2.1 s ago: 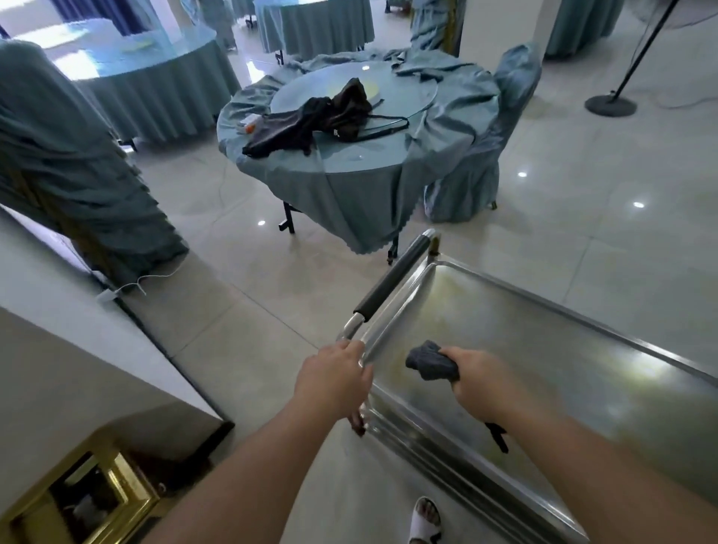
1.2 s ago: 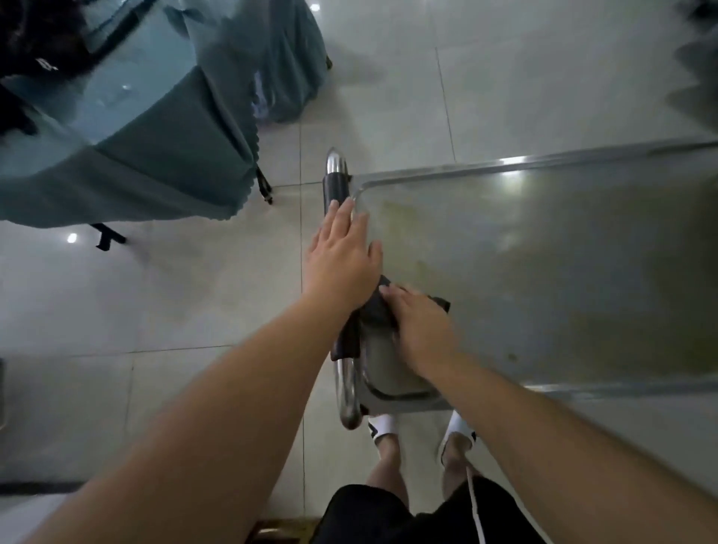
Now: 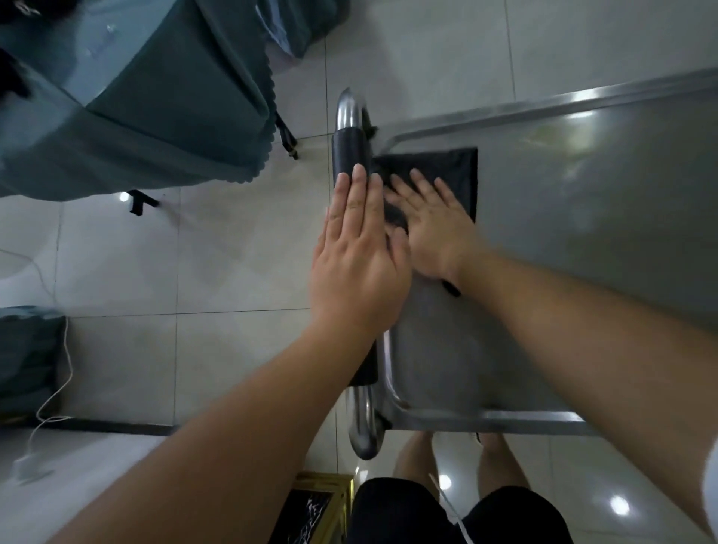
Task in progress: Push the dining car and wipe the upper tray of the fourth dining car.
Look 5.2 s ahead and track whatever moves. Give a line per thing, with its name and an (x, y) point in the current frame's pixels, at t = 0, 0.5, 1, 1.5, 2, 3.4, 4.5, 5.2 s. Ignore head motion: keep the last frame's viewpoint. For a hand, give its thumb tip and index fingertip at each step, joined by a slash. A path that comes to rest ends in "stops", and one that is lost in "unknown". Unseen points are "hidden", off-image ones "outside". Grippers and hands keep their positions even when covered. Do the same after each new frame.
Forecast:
dark gray rag: (432, 183) (488, 367) (488, 187) (513, 228) (572, 286) (657, 136) (525, 371) outside
left hand: (392, 225)/(366, 176) (408, 228)/(375, 169) (412, 218)/(385, 165) (416, 213)/(388, 157) (422, 213)/(389, 162) (420, 207)/(386, 164) (419, 203)/(385, 162) (425, 203)/(392, 158)
right hand: (387, 220)/(387, 186) (463, 416)/(453, 372) (456, 223)/(454, 183) (480, 268)/(477, 226) (550, 330)/(533, 285) (624, 162)/(609, 123) (503, 424)/(490, 371) (691, 384)/(707, 340)

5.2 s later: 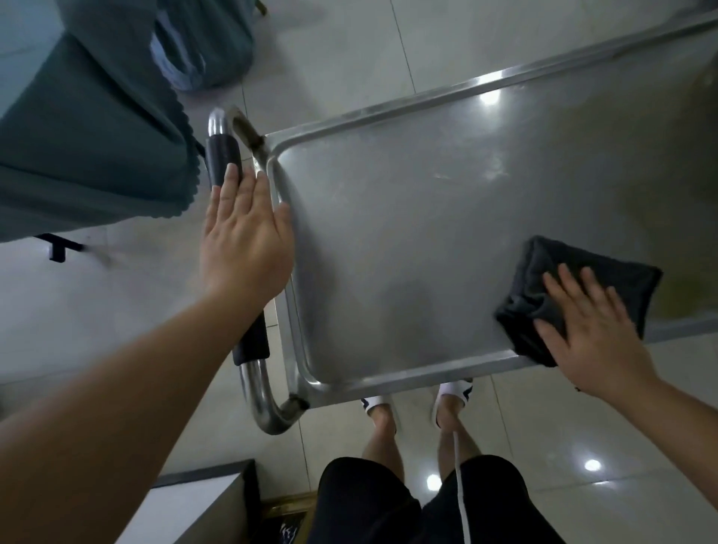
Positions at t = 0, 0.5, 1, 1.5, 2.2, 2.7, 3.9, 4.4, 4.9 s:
dark gray rag: (574, 297) (309, 321) (551, 186) (311, 258) (383, 171) (451, 121) (445, 103) (514, 97) (506, 223)
right hand: (540, 321)/(552, 284) (277, 376)/(267, 332) (508, 189)/(539, 163) (277, 313)/(266, 275) (341, 178)/(368, 148) (416, 139)/(428, 105) (415, 100)/(433, 73) (477, 115)/(502, 82) (478, 247)/(486, 205)

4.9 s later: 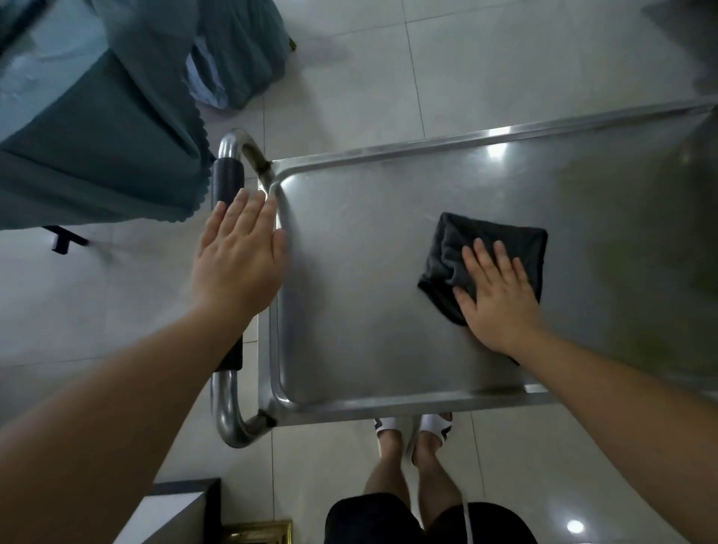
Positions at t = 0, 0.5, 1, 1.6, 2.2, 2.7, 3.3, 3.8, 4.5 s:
dark gray rag: (486, 267) (489, 342) (506, 340) outside (699, 310) (642, 230) (530, 222) outside (505, 145)
left hand: (277, 224)/(266, 193) (306, 262)/(305, 235) (452, 292)/(436, 265) (502, 269)/(480, 238) (477, 263)/(454, 233) (473, 266)/(454, 234) (474, 267)/(455, 235) stops
right hand: (457, 286)/(469, 248) (465, 371)/(474, 324) (476, 366)/(476, 317) (692, 351)/(687, 295) (650, 309)/(687, 285) (622, 259)/(610, 217) (503, 243)/(508, 202) (684, 148)/(715, 123) (494, 163)/(482, 128)

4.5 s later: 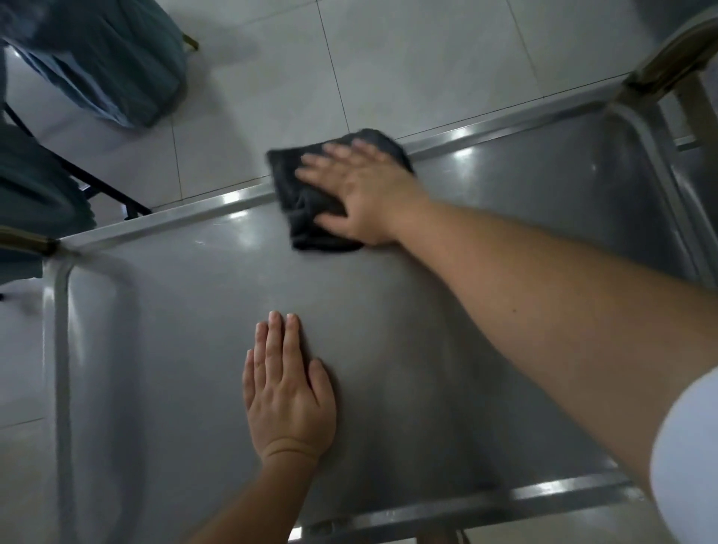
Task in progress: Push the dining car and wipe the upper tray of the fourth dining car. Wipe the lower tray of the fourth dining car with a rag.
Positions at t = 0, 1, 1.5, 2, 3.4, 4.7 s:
dark gray rag: (337, 188) (632, 185) (686, 363) (677, 315) (400, 454) outside
left hand: (310, 362)/(284, 317) (313, 363)/(283, 317) (318, 366)/(284, 320) (315, 363)/(281, 318) (312, 362)/(282, 317) outside
right hand: (320, 217)/(307, 169) (593, 200)/(632, 153) (634, 375)/(685, 328) (629, 329)/(663, 273) (350, 519)/(365, 429) outside

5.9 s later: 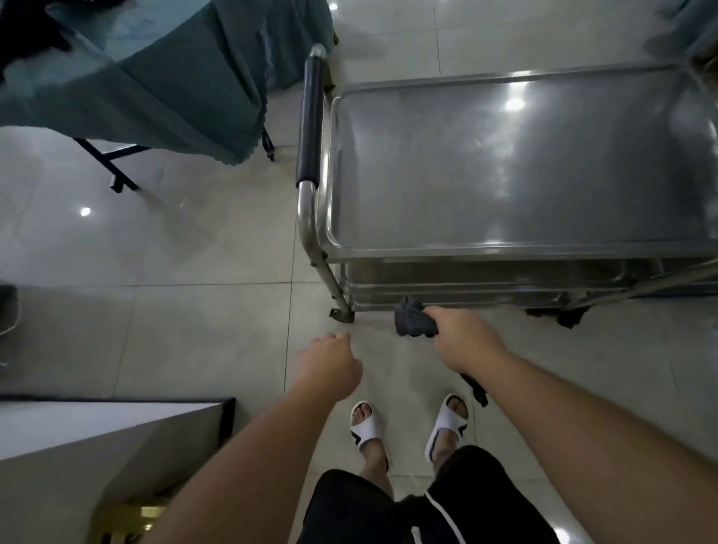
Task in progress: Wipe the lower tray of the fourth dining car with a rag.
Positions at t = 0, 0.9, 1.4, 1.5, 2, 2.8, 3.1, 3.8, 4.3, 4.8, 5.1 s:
dark gray rag: (415, 320) (365, 271) (358, 271) (358, 271) (414, 273) (469, 272) (476, 261) (467, 240) (373, 231) (355, 239) (352, 227)
left hand: (350, 356)/(345, 338) (338, 287)/(320, 279) (334, 268)/(335, 274) (334, 269)/(335, 273) (332, 272)/(328, 274) (334, 273)/(328, 275) (333, 274)/(328, 275) (331, 271)/(326, 273) (330, 271)/(325, 276) stops
right hand: (438, 331)/(423, 318) (383, 280)/(369, 270) (342, 286)/(332, 269) (342, 286)/(334, 269) (401, 282)/(402, 262) (456, 278)/(460, 259) (455, 256)/(469, 241) (447, 239)/(457, 224) (357, 234)/(362, 218) (345, 249)/(341, 230) (337, 235)/(334, 218)

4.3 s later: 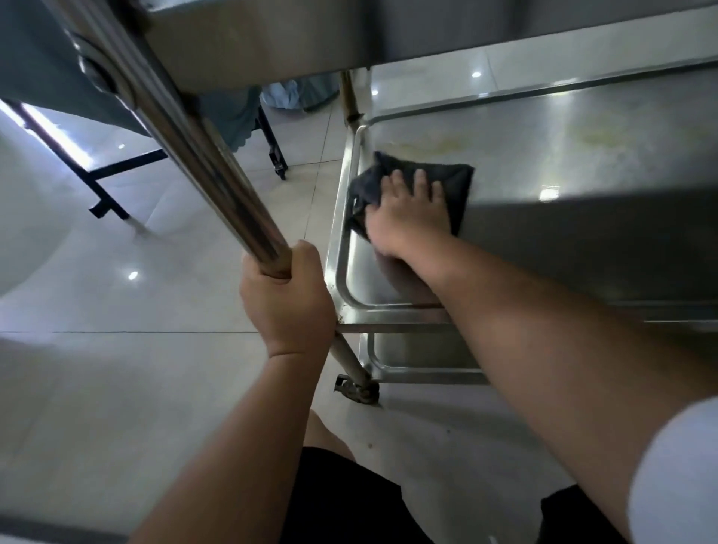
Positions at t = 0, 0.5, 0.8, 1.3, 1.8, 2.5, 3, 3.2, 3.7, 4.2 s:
dark gray rag: (411, 200) (373, 212) (368, 193) (381, 267) (463, 284) (648, 276) outside outside outside outside
left hand: (295, 249)/(290, 271) (299, 253)/(296, 277) (298, 251)/(297, 276) (301, 249)/(297, 266) (321, 261)/(305, 272) (551, 288)/(543, 284) (666, 252)/(646, 217) (669, 249)/(631, 213) (664, 253)/(622, 215) outside/(705, 208)
right hand: (375, 201)/(388, 178) (348, 228)/(344, 198) (335, 203)/(333, 181) (344, 313)/(325, 271) (437, 316)/(423, 266) (605, 294)/(595, 243) outside outside outside outside

